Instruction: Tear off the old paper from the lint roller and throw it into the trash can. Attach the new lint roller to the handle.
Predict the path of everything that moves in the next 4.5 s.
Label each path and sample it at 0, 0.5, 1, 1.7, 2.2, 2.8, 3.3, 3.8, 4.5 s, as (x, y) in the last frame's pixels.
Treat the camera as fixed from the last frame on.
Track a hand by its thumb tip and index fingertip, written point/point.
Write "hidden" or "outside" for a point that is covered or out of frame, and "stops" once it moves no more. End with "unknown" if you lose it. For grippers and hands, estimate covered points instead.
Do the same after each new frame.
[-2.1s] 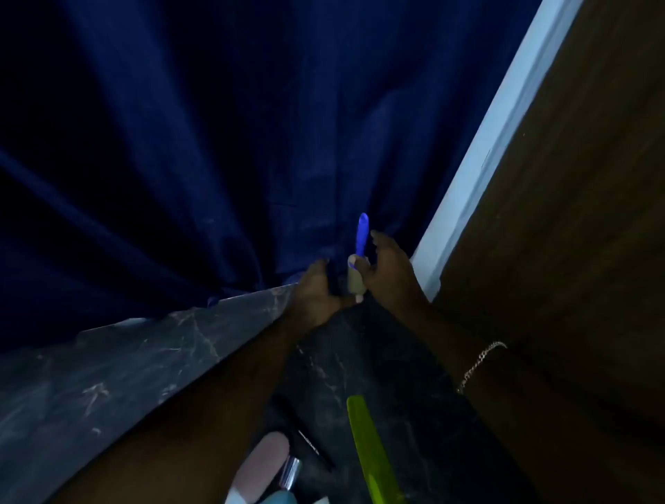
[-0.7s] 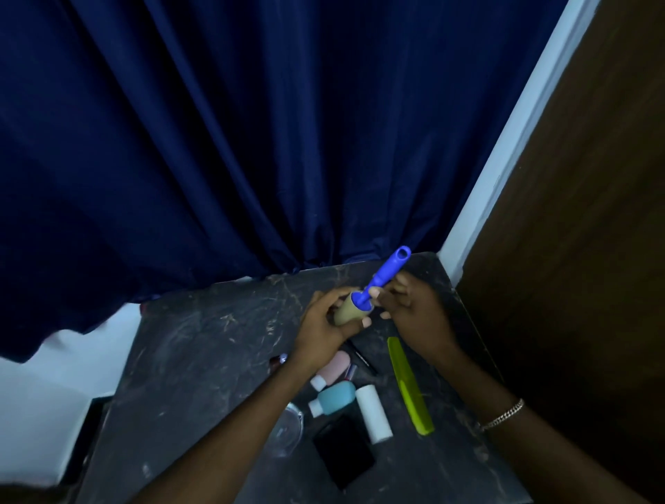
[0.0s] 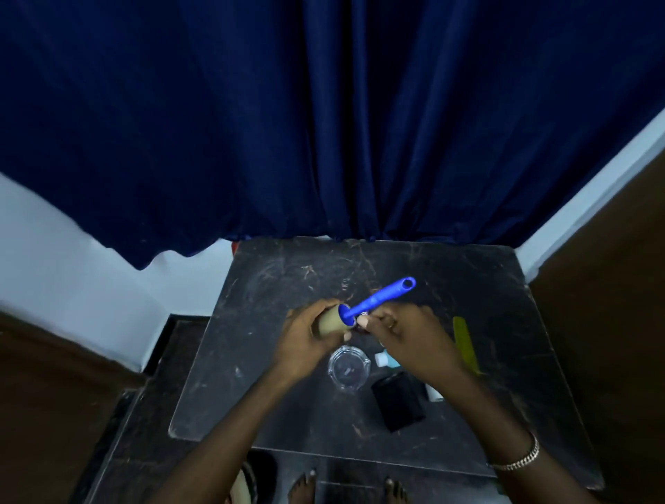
blue lint roller handle: (366, 306) (287, 326) (236, 344) (146, 367) (105, 448) (161, 470) (123, 484) (133, 435) (310, 343)
beige used lint roll: (332, 321) (293, 324) (235, 343) (158, 388) (146, 470) (202, 503) outside stops
left hand: (351, 336)/(344, 306) (276, 343)/(275, 312) (199, 369)/(195, 337) (89, 416)/(68, 398) (72, 496)/(49, 491) outside outside (99, 480)/(59, 457) (284, 359)/(264, 312)
right hand: (364, 316)/(371, 326) (265, 333)/(285, 316) (222, 360)/(240, 328) (140, 377)/(163, 378) (97, 457)/(113, 462) (156, 480)/(168, 480) (118, 496)/(127, 494) (125, 452)/(138, 448) (302, 352)/(309, 351)

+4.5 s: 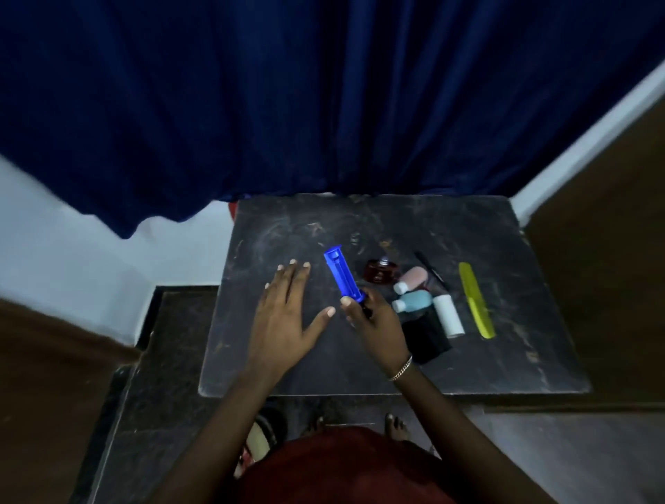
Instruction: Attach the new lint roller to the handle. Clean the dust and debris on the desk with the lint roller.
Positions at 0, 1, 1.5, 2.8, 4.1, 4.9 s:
blue lint roller handle: (350, 290) (521, 311) (522, 312) (528, 313) (467, 308) (476, 245)
white lint roll: (448, 316) (448, 320) (445, 322) (455, 284) (434, 287) (456, 227)
left hand: (329, 306)/(301, 264) (450, 307)/(465, 304) (454, 314)/(463, 315) (454, 295)/(468, 270) (419, 295)/(447, 274) (455, 241)/(437, 203)
right hand: (344, 298)/(348, 298) (519, 316)/(519, 323) (524, 314)/(519, 323) (530, 318)/(526, 314) (467, 326)/(473, 323) (491, 258)/(483, 268)

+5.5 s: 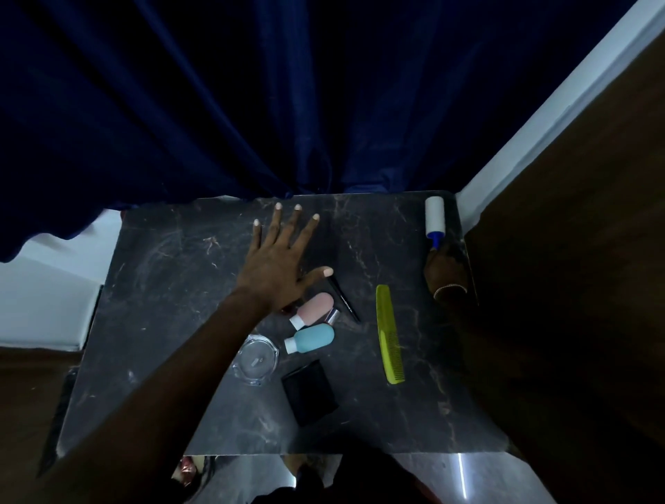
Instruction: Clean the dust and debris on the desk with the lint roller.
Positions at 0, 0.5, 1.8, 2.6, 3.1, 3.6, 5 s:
blue lint roller handle: (436, 238) (350, 257) (408, 235) (345, 245) (360, 239) (374, 234) (416, 230)
white lint roll: (435, 215) (336, 237) (405, 213) (335, 225) (352, 219) (369, 212) (413, 208)
left hand: (330, 266)/(312, 212) (315, 266)/(294, 216) (301, 272)/(278, 222) (281, 278)/(257, 229) (271, 278)/(244, 230) (265, 280)/(237, 232) (281, 277)/(256, 231)
right hand: (433, 251)/(450, 245) (356, 265)/(365, 260) (406, 247)/(419, 244) (346, 252)/(358, 244) unknown

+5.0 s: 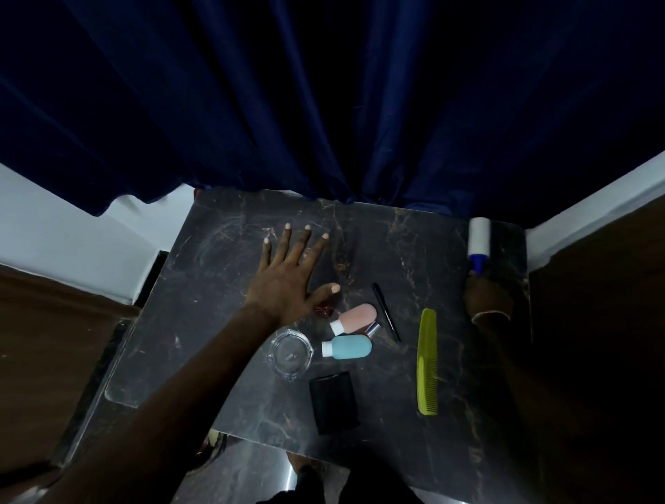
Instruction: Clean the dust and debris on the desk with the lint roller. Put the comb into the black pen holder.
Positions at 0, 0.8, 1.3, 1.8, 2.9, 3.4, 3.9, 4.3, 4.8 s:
blue lint roller handle: (478, 261) (422, 241) (481, 205) (475, 207) stops
white lint roll: (479, 237) (400, 236) (463, 228) (459, 230) stops
black mesh pen holder: (334, 402) (334, 402) (334, 402) (334, 402) (334, 402) (334, 402) (340, 395) (339, 392) (308, 376)
left hand: (336, 282)/(321, 232) (390, 253)/(386, 208) (463, 235)/(460, 222) (460, 236)/(454, 223) (431, 261)/(426, 227) (346, 348)/(348, 305) (321, 393)/(310, 385) (338, 394)/(330, 382) (315, 392)/(304, 375)
right hand: (473, 273)/(486, 276) (430, 244)/(436, 246) (477, 206)/(486, 204) (476, 208)/(479, 208) (462, 252)/(484, 235) (377, 345)/(403, 320) (336, 409)/(358, 393) (337, 408)/(345, 430) (309, 405)/(315, 385)

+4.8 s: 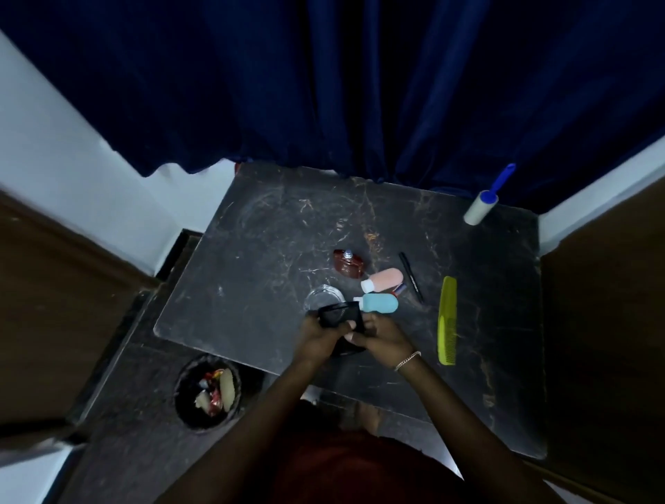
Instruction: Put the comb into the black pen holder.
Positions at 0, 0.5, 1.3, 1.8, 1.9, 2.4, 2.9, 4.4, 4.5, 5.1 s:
black mesh pen holder: (341, 324) (277, 254) (268, 239) stops
black pen: (410, 275) (410, 275) (410, 275) (410, 275) (410, 275) (409, 276) (409, 277) (266, 195) (268, 202) (276, 224)
left hand: (355, 326)/(343, 316) (279, 274)/(254, 248) (265, 256)/(247, 226) (314, 247)/(306, 214) (348, 251)/(345, 222) (401, 257)/(400, 256) (414, 249)/(403, 245) (245, 208)/(247, 190) (227, 219)/(234, 199) (245, 254)/(239, 232)
right hand: (347, 339)/(351, 326) (278, 276)/(285, 254) (266, 252)/(284, 224) (326, 259)/(339, 236) (357, 261)/(367, 239) (416, 277)/(421, 282) (412, 275)/(416, 284) (257, 178)/(262, 174) (259, 190)/(261, 185) (265, 224)/(271, 217)

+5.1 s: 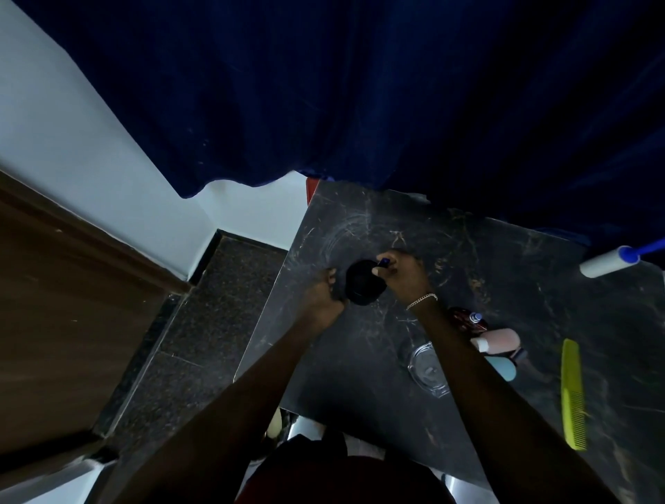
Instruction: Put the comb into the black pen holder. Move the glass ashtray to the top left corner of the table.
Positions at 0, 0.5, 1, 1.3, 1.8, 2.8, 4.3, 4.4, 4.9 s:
black mesh pen holder: (364, 282) (364, 282) (355, 242) (345, 200) (339, 195) stops
black pen: (378, 267) (379, 268) (370, 228) (356, 189) (348, 184) stops
clear glass ashtray: (430, 369) (430, 369) (430, 369) (430, 369) (430, 369) (430, 369) (421, 366) (413, 362) (356, 303)
left hand: (346, 303)/(333, 273) (355, 306)/(344, 273) (350, 261)/(342, 231) (345, 216)/(337, 186) (337, 213)/(327, 181) (347, 278)/(334, 242) (401, 363)/(405, 356) (396, 361)/(397, 353) (341, 308)/(342, 302)
right hand: (375, 273)/(378, 261) (406, 302)/(396, 286) (355, 263)/(366, 234) (346, 222)/(356, 197) (339, 216)/(349, 194) (363, 296)/(379, 258) (436, 384)/(437, 384) (429, 380)/(428, 381) (374, 307)/(372, 309)

